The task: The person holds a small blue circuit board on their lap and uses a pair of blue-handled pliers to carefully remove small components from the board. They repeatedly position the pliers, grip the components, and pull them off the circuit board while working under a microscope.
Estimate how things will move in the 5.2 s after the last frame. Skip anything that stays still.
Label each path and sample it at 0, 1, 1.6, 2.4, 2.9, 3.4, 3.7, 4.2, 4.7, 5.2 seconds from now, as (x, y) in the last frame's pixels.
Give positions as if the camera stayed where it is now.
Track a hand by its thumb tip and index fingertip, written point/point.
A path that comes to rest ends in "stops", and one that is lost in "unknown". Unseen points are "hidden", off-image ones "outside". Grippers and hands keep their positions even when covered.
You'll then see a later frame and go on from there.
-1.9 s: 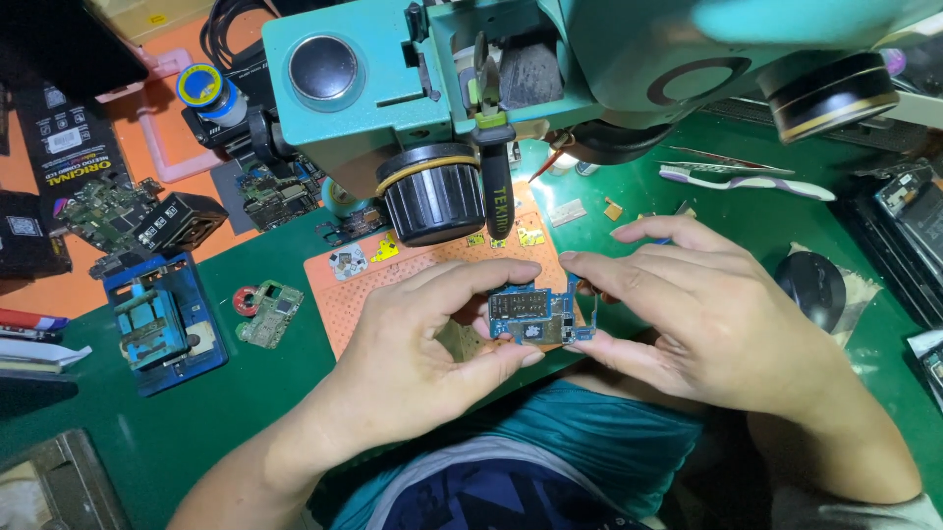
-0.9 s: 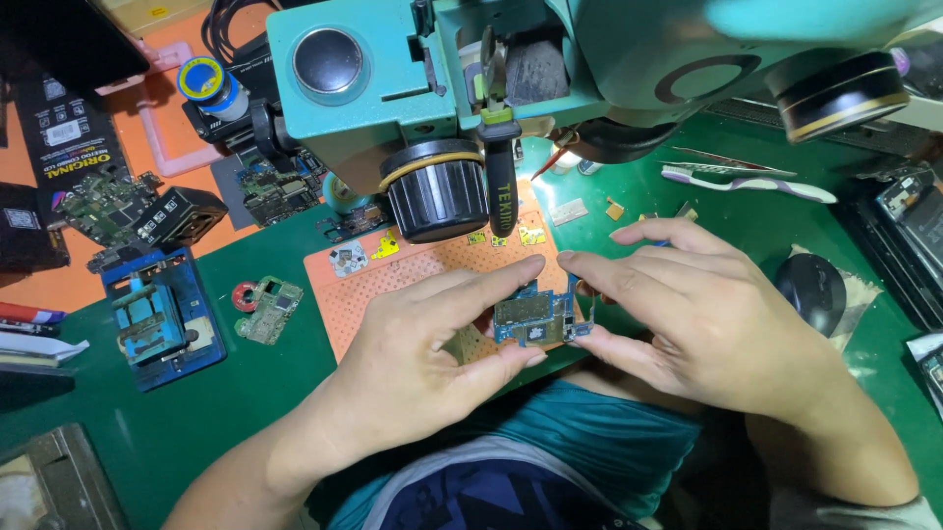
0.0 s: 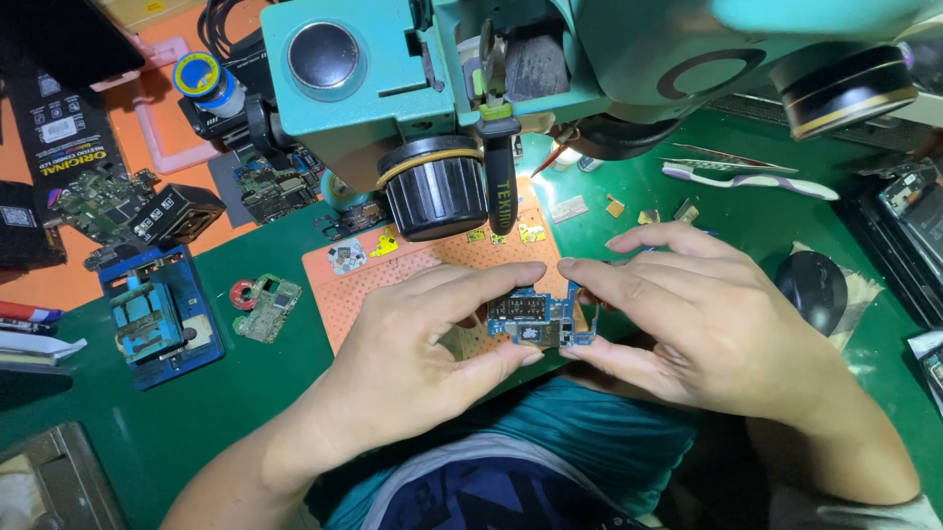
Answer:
small blue circuit board: (539, 318) (548, 324) (542, 331) (537, 350) (521, 391) (443, 437) (434, 437) (427, 433) (434, 354) (436, 360)
blue-handled pliers: hidden (692, 240) (692, 240) (692, 240) (692, 240) (692, 240) (692, 240) (651, 325) (531, 324) (511, 352)
left hand: (533, 353)/(538, 272) (544, 358)/(550, 273) (539, 369)/(537, 284) (540, 394)/(540, 307) (512, 364)/(516, 377) (441, 459)/(434, 381) (422, 453)/(426, 363) (416, 475)/(419, 368) (448, 389)/(387, 331) (455, 401)/(390, 352)
right hand: (566, 352)/(567, 272) (555, 376)/(559, 284) (560, 379)/(558, 282) (561, 400)/(549, 293) (566, 386)/(534, 335) (628, 333)/(622, 238) (647, 298)/(638, 234) (662, 347)/(641, 272) (560, 340)/(528, 294) (519, 363)/(523, 309)

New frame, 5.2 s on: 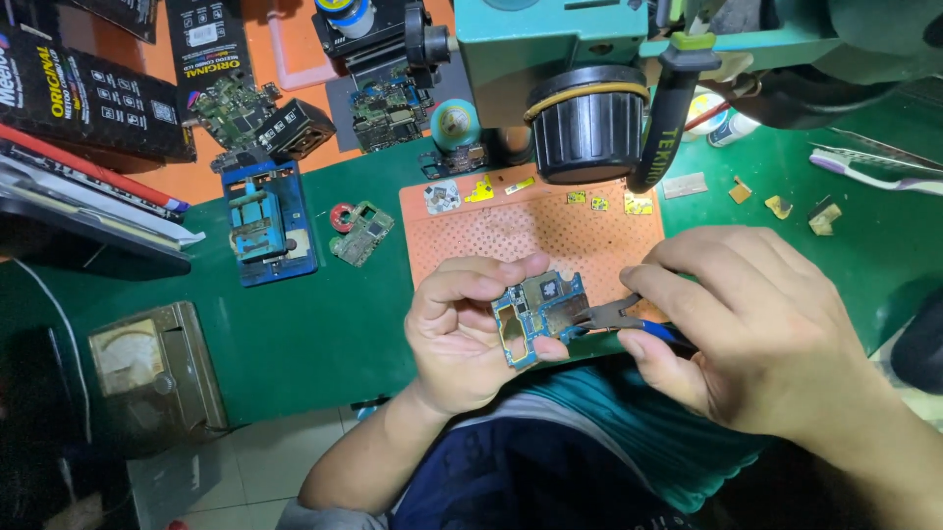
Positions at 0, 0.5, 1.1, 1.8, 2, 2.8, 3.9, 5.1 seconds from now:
small blue circuit board: (539, 314) (543, 325) (544, 329) (534, 327) (536, 327) (540, 327) (577, 363) (481, 343)
blue-handled pliers: (631, 319) (614, 314) (603, 326) (589, 314) (584, 322) (588, 332) (667, 307) (588, 346)
left hand: (551, 357)/(495, 296) (556, 362)/(512, 280) (553, 370)/(506, 296) (543, 366)/(499, 286) (546, 363)/(503, 284) (553, 362)/(512, 298) (555, 338)/(527, 301) (500, 392)/(464, 319)
right hand: (627, 333)/(639, 279) (599, 333)/(615, 283) (593, 344)/(608, 295) (593, 335)/(585, 277) (595, 342)/(580, 292) (596, 348)/(590, 301) (615, 339)/(607, 311) (578, 369)/(589, 304)

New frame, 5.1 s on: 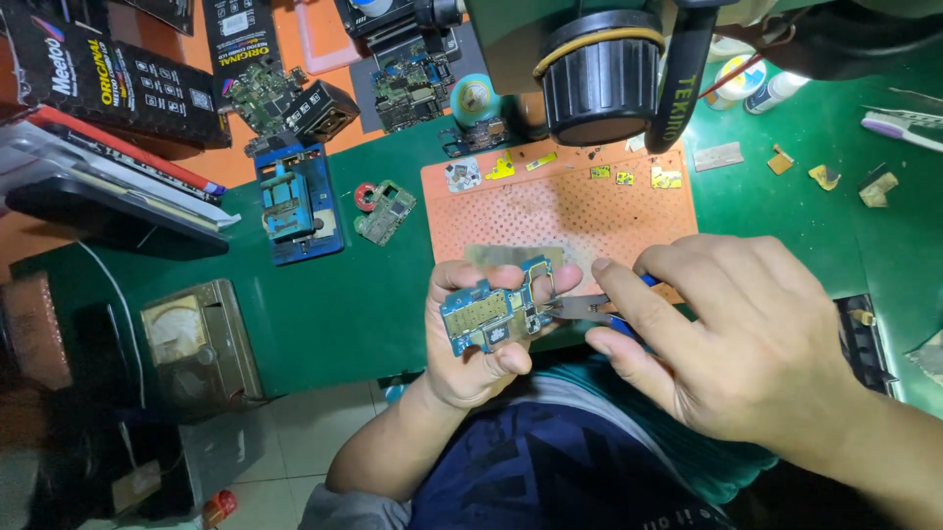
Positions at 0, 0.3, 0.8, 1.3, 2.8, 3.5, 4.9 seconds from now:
left hand: (515, 361)/(480, 287) (523, 361)/(488, 296) (528, 369)/(493, 302) (524, 364)/(477, 292) (528, 367)/(498, 300) (514, 363)/(487, 278) (543, 358)/(478, 299)
right hand: (594, 337)/(607, 272) (593, 336)/(615, 281) (590, 337)/(612, 287) (605, 333)/(618, 280) (601, 338)/(628, 296) (620, 350)/(623, 280) (610, 326)/(618, 279)

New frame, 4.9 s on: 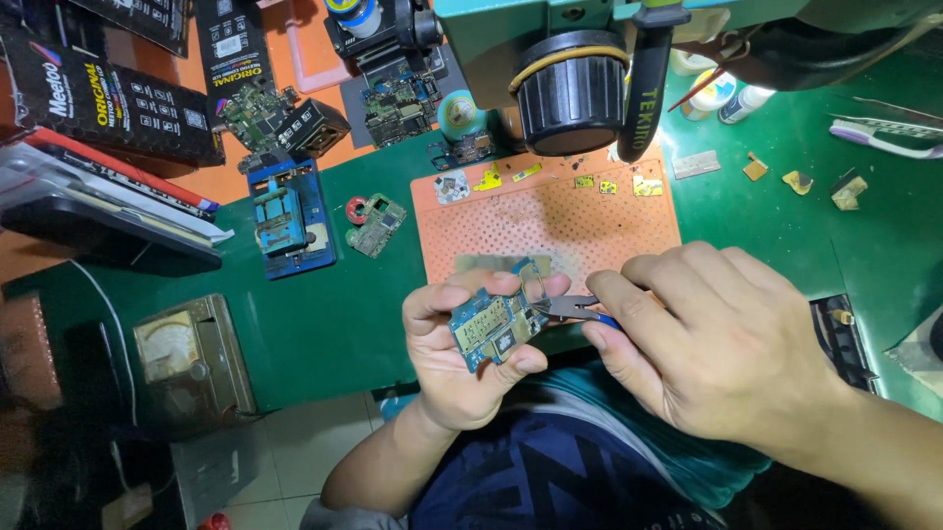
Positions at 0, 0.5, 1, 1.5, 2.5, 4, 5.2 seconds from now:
small blue circuit board: (498, 319) (500, 327) (505, 332) (508, 335) (516, 319) (521, 312) (515, 318)
left hand: (529, 362)/(464, 305) (531, 363)/(469, 315) (535, 366)/(480, 322) (540, 370)/(482, 323) (547, 359)/(497, 296) (548, 357)/(500, 273) (545, 365)/(493, 286)
right hand: (591, 329)/(599, 283) (596, 330)/(599, 287) (595, 330)/(599, 293) (600, 336)/(602, 291) (603, 325)/(622, 300) (606, 331)/(633, 306) (601, 338)/(619, 300)

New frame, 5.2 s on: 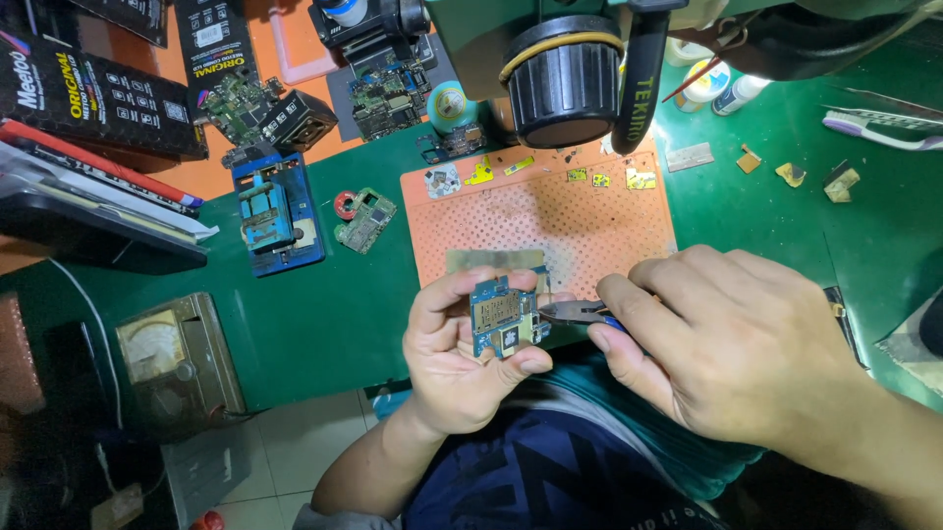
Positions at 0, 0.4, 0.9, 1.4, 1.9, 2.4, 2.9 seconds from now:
left hand: (538, 363)/(484, 282) (541, 365)/(487, 285) (549, 362)/(495, 303) (545, 361)/(486, 285) (545, 359)/(477, 306) (545, 361)/(485, 315) (545, 362)/(485, 311)

